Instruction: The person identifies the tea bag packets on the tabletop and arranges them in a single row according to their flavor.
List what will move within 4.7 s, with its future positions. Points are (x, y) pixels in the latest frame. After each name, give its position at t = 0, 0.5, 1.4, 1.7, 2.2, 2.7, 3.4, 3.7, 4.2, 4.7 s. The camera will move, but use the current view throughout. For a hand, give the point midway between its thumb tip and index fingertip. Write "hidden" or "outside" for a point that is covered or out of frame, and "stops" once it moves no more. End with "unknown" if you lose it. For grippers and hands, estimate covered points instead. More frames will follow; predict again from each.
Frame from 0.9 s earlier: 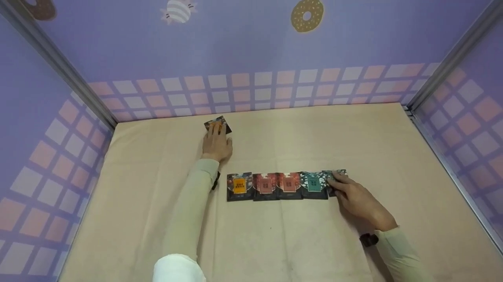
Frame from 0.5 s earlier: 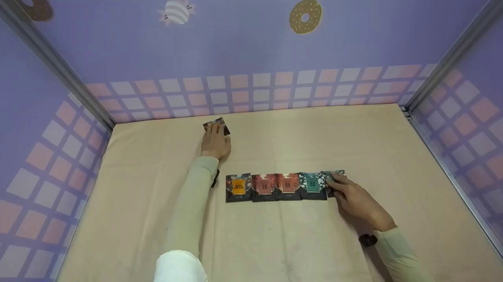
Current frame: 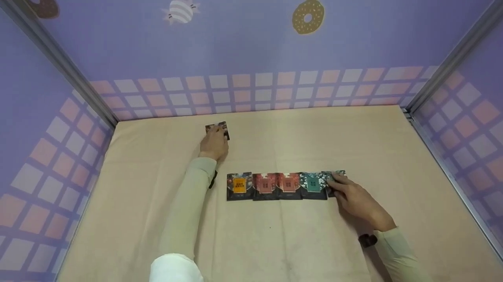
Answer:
dark tea bag packet with orange label: (217, 132) (216, 137) (209, 151) (207, 155) (205, 161) (206, 167) (208, 181) (210, 184) (211, 186) (213, 187)
left hand: (222, 130) (221, 132) (215, 147) (213, 152) (211, 159) (211, 166) (214, 179) (216, 182) (219, 183) (221, 184)

